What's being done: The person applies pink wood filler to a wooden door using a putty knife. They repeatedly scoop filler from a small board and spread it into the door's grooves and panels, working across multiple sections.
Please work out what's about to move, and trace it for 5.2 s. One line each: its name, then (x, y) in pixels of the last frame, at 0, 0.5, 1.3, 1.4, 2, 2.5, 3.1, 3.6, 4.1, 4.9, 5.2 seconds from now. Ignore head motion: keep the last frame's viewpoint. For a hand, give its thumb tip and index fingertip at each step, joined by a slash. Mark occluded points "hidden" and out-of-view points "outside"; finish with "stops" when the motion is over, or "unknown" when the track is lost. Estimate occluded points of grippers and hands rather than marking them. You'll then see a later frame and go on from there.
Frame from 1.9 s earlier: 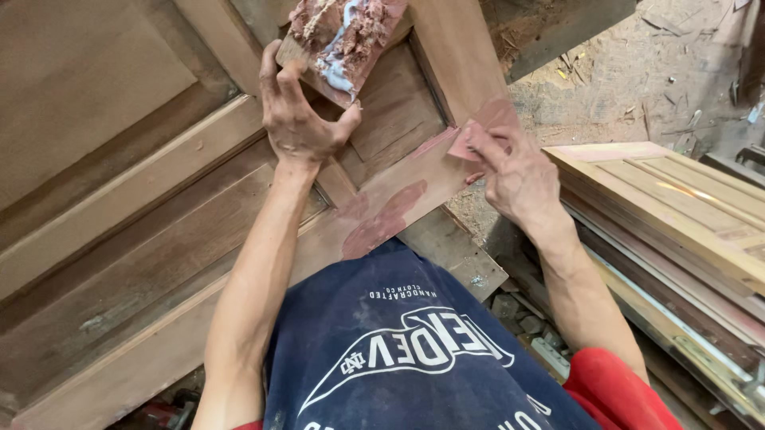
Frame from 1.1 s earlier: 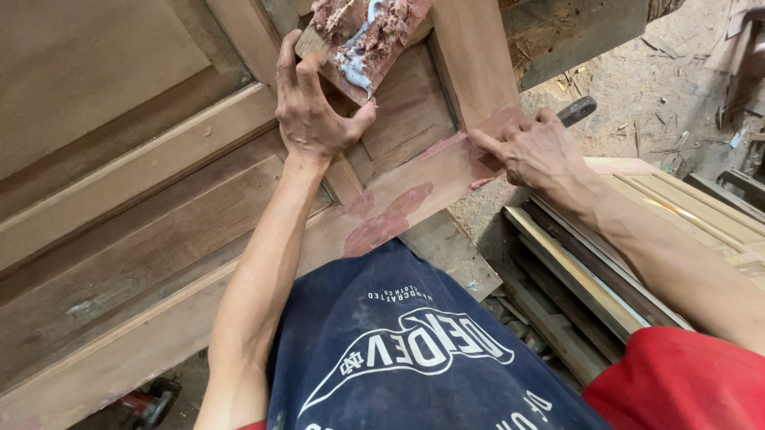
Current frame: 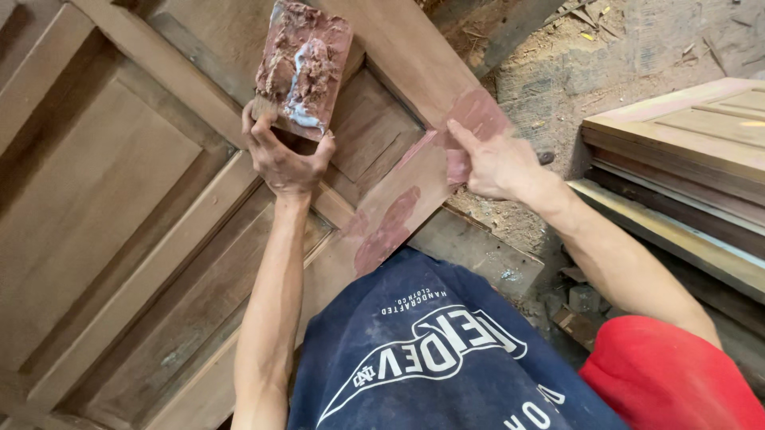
small wooden board with pink filler: (302, 69) (296, 67) (274, 64) (276, 63) (280, 63) (281, 64) (283, 64) (280, 65) (286, 66) (312, 181) (312, 169)
putty knife with dark handle: (493, 162) (498, 159) (430, 190) (464, 161) (457, 147) (462, 138) (484, 131) (475, 140) (487, 165) (518, 112) (496, 152)
left hand: (324, 133)/(269, 111) (317, 131)/(261, 110) (302, 124)/(244, 102) (302, 125)/(244, 102) (305, 124)/(251, 101) (305, 125)/(256, 106) (303, 133)/(258, 106) (301, 135)/(255, 111) (299, 132)/(248, 125) (328, 240)/(267, 219) (286, 216)/(293, 195)
right hand: (480, 171)/(455, 118) (484, 159)/(489, 114) (421, 182)/(413, 173) (448, 152)/(443, 143) (447, 149)/(440, 119) (457, 131)/(437, 126) (477, 143)/(467, 125) (470, 153)/(478, 158) (467, 154)/(466, 146) (490, 100)/(486, 87) (476, 154)/(469, 142)

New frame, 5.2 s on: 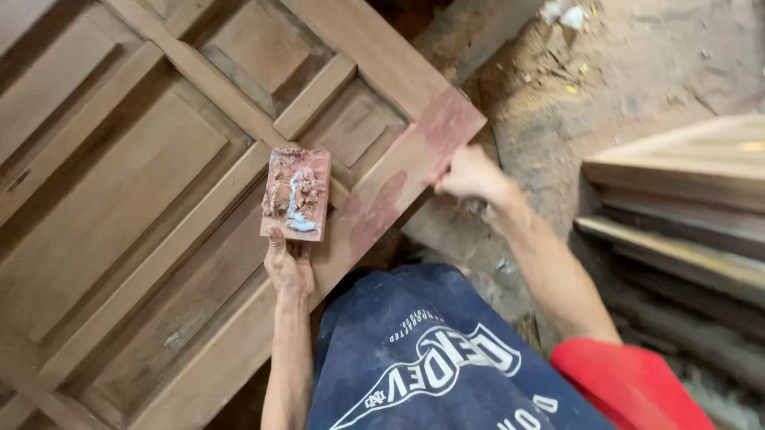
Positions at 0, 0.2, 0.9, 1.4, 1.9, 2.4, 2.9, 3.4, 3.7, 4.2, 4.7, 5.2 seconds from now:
small wooden board with pink filler: (296, 193) (289, 208) (291, 235) (277, 237) (283, 226) (268, 218) (196, 233) (201, 232) stops
putty knife with dark handle: (457, 186) (448, 176) (414, 168) (367, 168) (393, 152) (372, 190) (295, 145) (295, 141) (295, 142) (302, 143) (282, 151) (294, 152)
left hand: (268, 230)/(280, 216) (271, 243)/(281, 231) (269, 276)/(274, 250) (250, 276)/(268, 250) (252, 265)/(268, 237) (233, 257)/(249, 228) (168, 277)/(183, 246) (177, 275)/(194, 251) (177, 275)/(195, 252) (178, 273)/(195, 250) (181, 270)/(197, 250) (185, 269)/(200, 249)
right hand: (438, 187)/(434, 177) (435, 180)/(431, 158) (418, 175)/(402, 166) (362, 167)/(367, 164) (392, 162)/(384, 140) (358, 187)/(345, 176) (300, 147)/(279, 139) (289, 145)/(279, 140) (291, 140)/(276, 143) (290, 137)/(282, 137) (288, 159)/(263, 153) (295, 153)/(275, 155)

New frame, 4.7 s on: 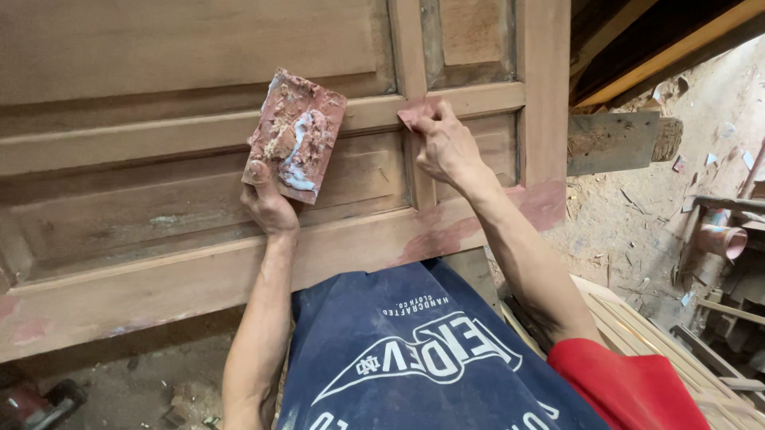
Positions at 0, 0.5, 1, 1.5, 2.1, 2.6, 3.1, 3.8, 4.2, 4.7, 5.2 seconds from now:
small wooden board with pink filler: (296, 136) (298, 142) (296, 140) (296, 139) (293, 138) (293, 139) (330, 120) (357, 113) (331, 116) (307, 131) (309, 133)
putty knife with dark handle: (428, 131) (433, 139) (444, 144) (430, 144) (443, 130) (412, 156) (381, 184) (432, 187) (424, 180) (419, 169) (410, 158)
left hand: (255, 166)/(263, 149) (259, 168)/(266, 151) (255, 166)/(262, 150) (254, 166)/(258, 146) (251, 166)/(258, 148) (241, 164)/(254, 136) (269, 137)/(297, 111) (304, 130)/(313, 123) (283, 137)/(287, 123) (262, 149)/(271, 122) (265, 149)/(274, 124)
right hand: (427, 142)/(406, 118) (436, 142)/(411, 127) (441, 149)/(423, 129) (431, 149)/(409, 133) (439, 118)/(425, 97) (404, 162)/(398, 141) (376, 189)/(376, 172) (427, 187)/(431, 179) (423, 180)/(426, 169) (415, 169)/(426, 155) (414, 174)/(409, 150)

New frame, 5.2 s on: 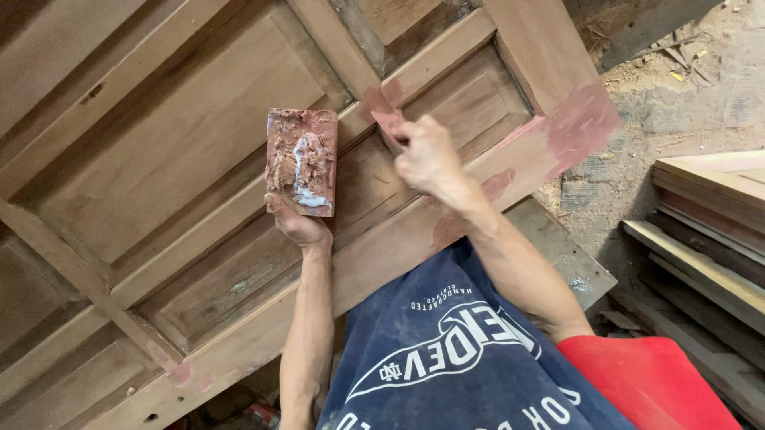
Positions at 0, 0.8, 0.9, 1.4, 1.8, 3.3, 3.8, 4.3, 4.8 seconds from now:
putty knife with dark handle: (400, 141) (377, 154) (379, 157) (385, 158) (430, 155) (429, 147) (422, 140) stops
right hand: (409, 156)/(398, 133) (374, 147)/(406, 107) (377, 149)/(400, 108) (379, 150)/(410, 111) (420, 142)/(424, 125) (418, 129)/(421, 129) (410, 126)/(412, 119) (419, 114)/(421, 116) (413, 107)/(414, 107)

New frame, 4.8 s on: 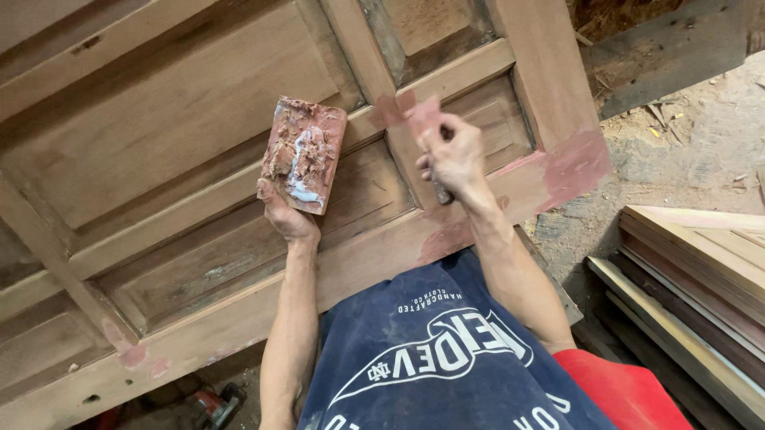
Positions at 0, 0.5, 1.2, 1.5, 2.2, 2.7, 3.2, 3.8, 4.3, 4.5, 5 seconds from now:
small wooden board with pink filler: (304, 154) (305, 154) (303, 155) (305, 156) (295, 145) (302, 144) (301, 143) (309, 139) (315, 134) (317, 133) (310, 141)
putty knife with dark handle: (433, 149) (434, 155) (406, 172) (412, 161) (417, 109) (432, 90) (428, 87) (361, 195) (368, 173) (366, 172) (423, 90)
left hand: (259, 183)/(272, 153) (259, 183)/(274, 155) (258, 184)/(271, 155) (260, 186)/(274, 157) (261, 189)/(274, 161) (280, 186)/(296, 166) (280, 188)/(298, 167) (270, 188)/(294, 155) (280, 183)/(298, 153) (281, 182)/(299, 152) (280, 191)/(302, 164)
right hand: (426, 121)/(426, 120) (425, 131)/(424, 135) (402, 160)/(420, 118) (406, 145)/(397, 117) (418, 110)/(388, 97) (433, 112)/(396, 110) (414, 98)/(389, 90) (367, 191)/(339, 186) (369, 169)/(348, 167) (366, 169)/(348, 169) (423, 93)/(404, 85)

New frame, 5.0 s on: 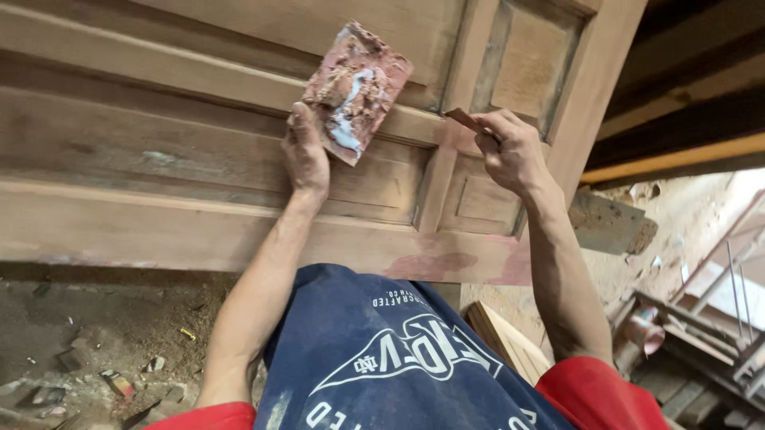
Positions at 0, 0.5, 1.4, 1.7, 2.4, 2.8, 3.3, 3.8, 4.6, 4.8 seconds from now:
small wooden board with pink filler: (355, 92) (356, 91) (354, 90) (354, 90) (352, 91) (356, 98) (352, 97) (350, 86) (335, 93) (325, 82)
putty knife with dark handle: (484, 131) (495, 131) (490, 137) (490, 137) (485, 186) (505, 162) (502, 182) (415, 198) (408, 151) (417, 193)
left hand: (297, 110)/(316, 104) (298, 111)/(315, 134) (298, 110)/(319, 122) (299, 104)/(315, 124) (299, 106)/(310, 93) (305, 111)/(319, 118) (303, 114)/(309, 102) (304, 96)/(299, 79) (289, 94)/(301, 69) (276, 85)/(287, 69)
right hand: (481, 133)/(474, 117) (486, 145)/(467, 135) (455, 145)/(445, 119) (454, 146)/(447, 115) (454, 199)/(440, 152) (459, 178)/(435, 149) (454, 183)/(451, 156) (420, 193)/(414, 186) (413, 147)/(413, 147) (416, 192)/(424, 171)

